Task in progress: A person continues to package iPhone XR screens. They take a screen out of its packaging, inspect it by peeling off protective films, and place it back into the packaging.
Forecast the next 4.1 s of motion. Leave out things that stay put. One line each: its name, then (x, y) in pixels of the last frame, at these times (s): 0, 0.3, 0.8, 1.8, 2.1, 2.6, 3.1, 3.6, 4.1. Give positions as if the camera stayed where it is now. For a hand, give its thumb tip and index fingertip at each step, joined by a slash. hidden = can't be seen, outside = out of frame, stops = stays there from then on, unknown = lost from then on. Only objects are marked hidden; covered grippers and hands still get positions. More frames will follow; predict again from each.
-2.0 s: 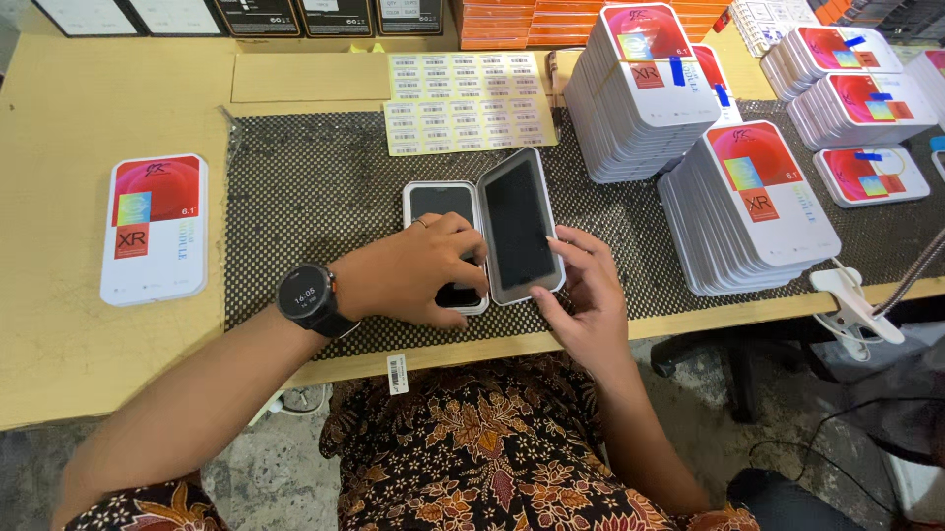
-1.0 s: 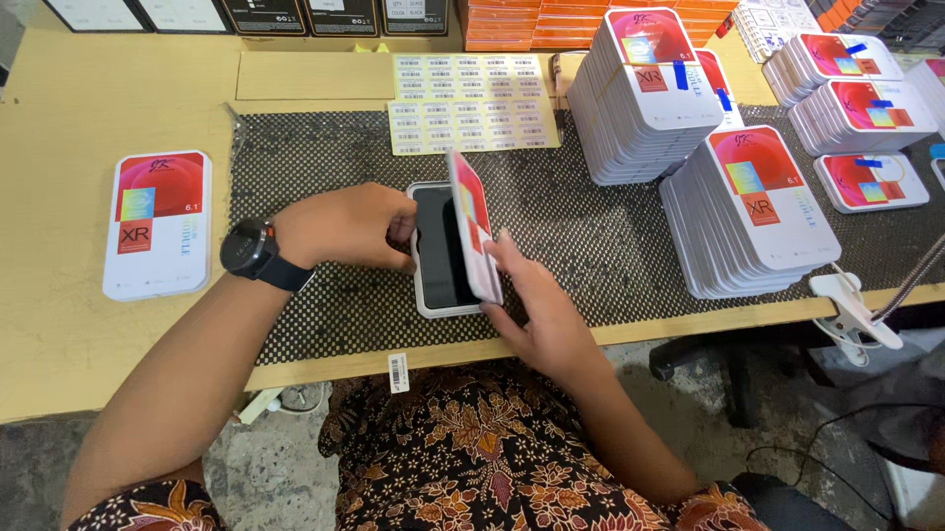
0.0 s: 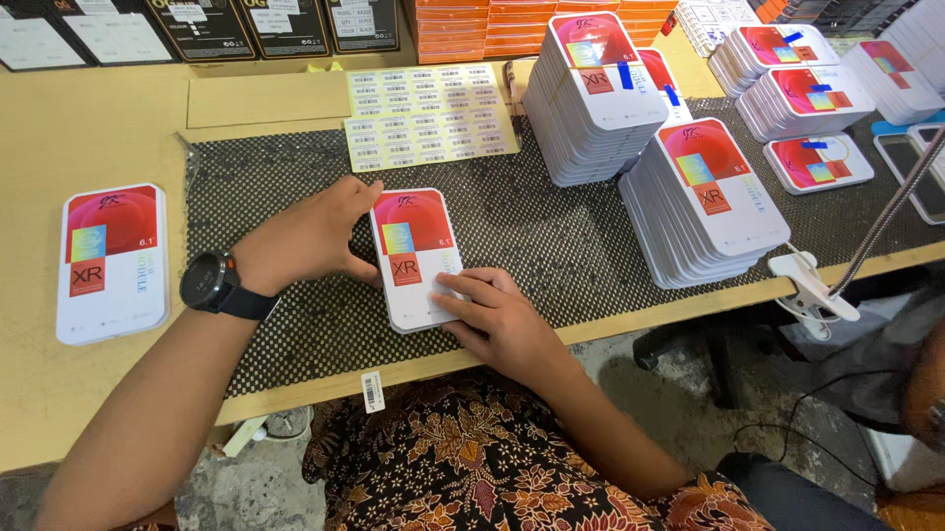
left hand: (383, 282)/(381, 185) (382, 289)/(380, 185) (397, 260)/(381, 190) (395, 249)/(383, 197) (397, 251)/(381, 200) (400, 251)/(384, 203) (416, 259)/(435, 201) (417, 346)/(421, 213) (416, 346)/(422, 212)

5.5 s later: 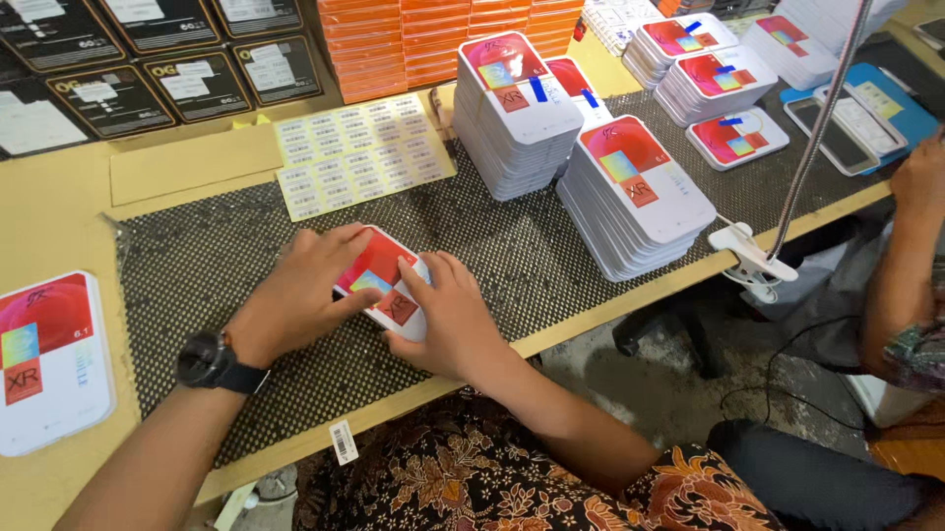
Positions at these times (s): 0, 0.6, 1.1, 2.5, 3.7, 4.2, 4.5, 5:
white and red XR screen case: (384, 283) (669, 154) (652, 167) (634, 178) stops
white and red XR screen case: hidden hidden hidden (78, 335) (381, 274) (403, 275) stops
left hand: (391, 293)/(377, 235) (370, 277)/(381, 237) (368, 273)/(375, 240) (182, 310)/(114, 292) (416, 302)/(362, 248) (376, 271)/(371, 265) (365, 263)/(363, 249) (363, 257)/(349, 250)
right hand: (387, 339)/(402, 261) (635, 213)/(685, 148) (622, 229)/(651, 154) (593, 280)/(582, 280) (347, 218)/(371, 203) (361, 232)/(375, 214) (359, 226)/(365, 216) (345, 233)/(353, 222)

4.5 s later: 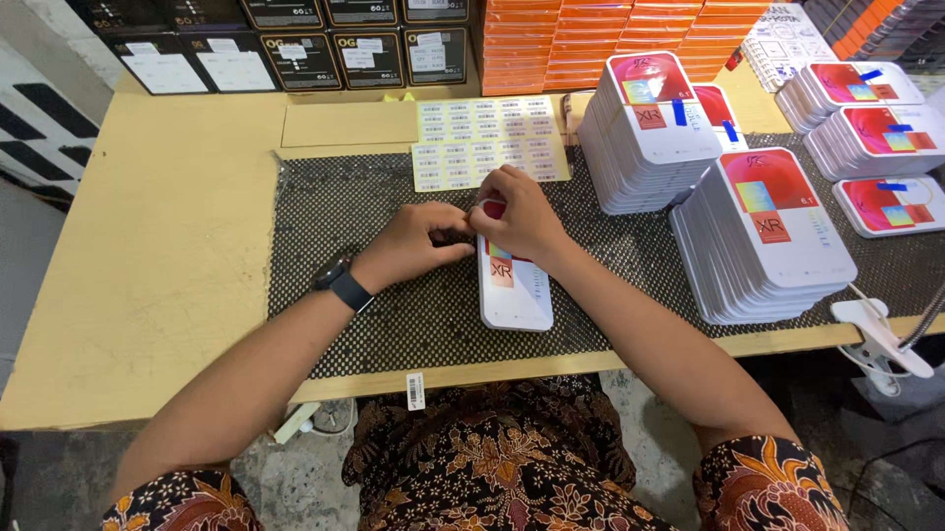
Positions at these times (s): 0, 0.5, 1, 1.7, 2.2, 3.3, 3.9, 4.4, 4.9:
white and red XR screen case: (512, 265) (509, 270) (507, 273) (504, 276) (514, 273) (507, 271) (508, 273) (492, 276) (490, 277)
left hand: (472, 246)/(473, 232) (470, 240)/(460, 231) (467, 240)/(452, 234) (466, 251)/(459, 232) (461, 260)/(465, 220) (448, 219)/(456, 206) (456, 230)/(471, 209) (434, 231)/(462, 214) (431, 218)/(447, 211)
right hand: (474, 211)/(482, 203) (462, 214)/(471, 206) (455, 219)/(466, 212) (483, 207)/(482, 201) (560, 191)/(548, 194) (556, 207)/(560, 203) (559, 218)/(554, 202) (544, 209)/(543, 201) (501, 216)/(493, 212)

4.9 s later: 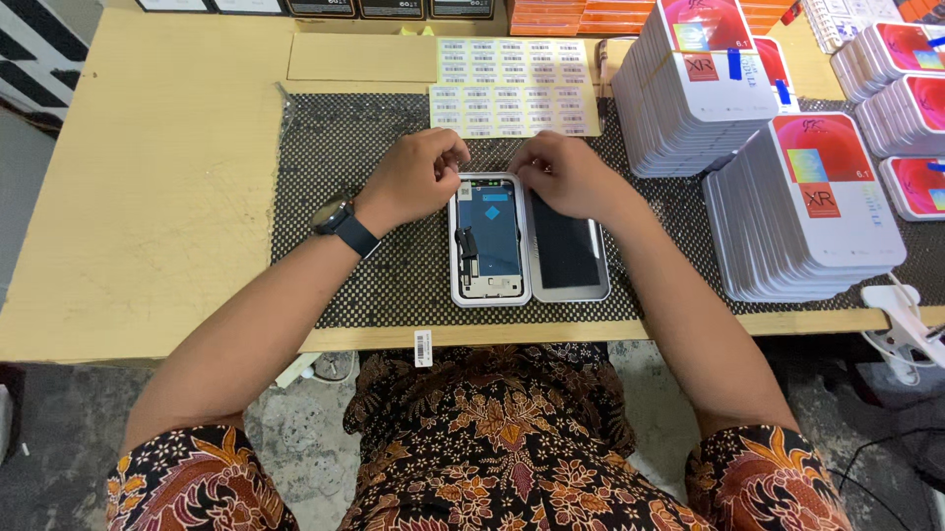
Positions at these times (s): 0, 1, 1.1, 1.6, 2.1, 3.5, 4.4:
phone screen with blue backing: (489, 239) (499, 237) (507, 236) (532, 237) (509, 224) (556, 129) (528, 130)
left hand: (446, 172)/(463, 165) (453, 171)/(464, 161) (455, 175)/(464, 161) (466, 174)/(469, 164) (468, 151)/(464, 132) (474, 198)/(477, 193) (491, 190)/(508, 162)
right hand: (521, 174)/(513, 169) (514, 182)/(508, 177) (510, 178)/(508, 179) (508, 160)/(507, 173) (513, 169)/(506, 173) (596, 79)/(595, 92) (523, 145)/(518, 129)

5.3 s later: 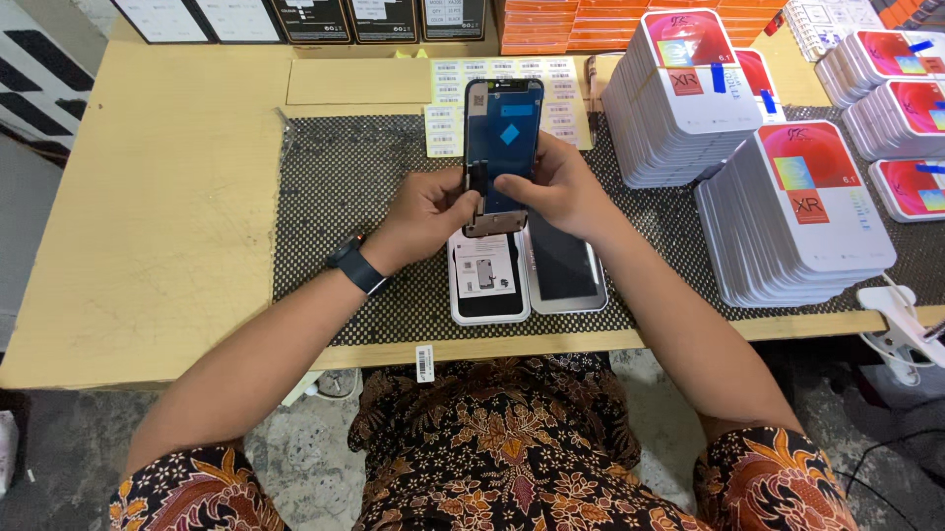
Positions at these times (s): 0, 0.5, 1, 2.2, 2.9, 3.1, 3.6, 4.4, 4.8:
phone screen with blue backing: (499, 156) (504, 158) (501, 158) (498, 157) (497, 159) (496, 159) (499, 161) (502, 154) (522, 142)
left hand: (469, 194)/(485, 190) (485, 192)/(494, 208) (489, 190)/(489, 213) (479, 198)/(500, 183) (474, 195)/(489, 189) (473, 197)/(488, 193) (463, 199)/(476, 188) (483, 193)/(478, 156) (473, 194)/(472, 126)
right hand: (497, 180)/(492, 155) (490, 188)/(495, 151) (485, 188)/(491, 141) (490, 176)/(495, 135) (489, 179)/(499, 141) (489, 178)/(497, 142) (493, 181)/(499, 141) (499, 166)/(500, 130) (517, 150)/(519, 111)

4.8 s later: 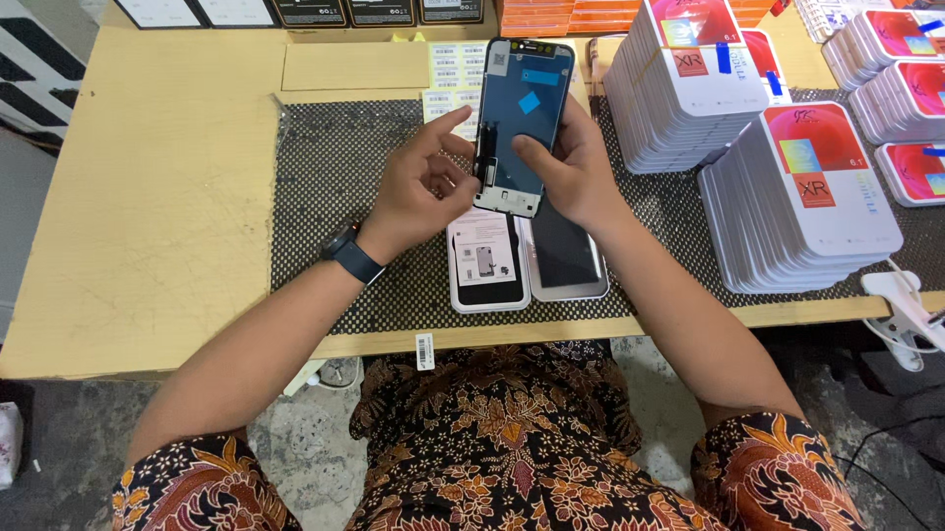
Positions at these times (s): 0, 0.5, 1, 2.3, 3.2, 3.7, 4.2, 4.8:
left hand: (472, 181)/(470, 111) (467, 165)/(463, 115) (465, 161)/(469, 119) (475, 171)/(469, 139) (468, 172)/(471, 145) (468, 173)/(472, 146) (469, 173)/(474, 147) (476, 181)/(474, 148)
right hand: (517, 135)/(518, 95) (511, 141)/(513, 104) (513, 139)/(514, 102) (511, 138)/(526, 82) (499, 157)/(529, 96) stops

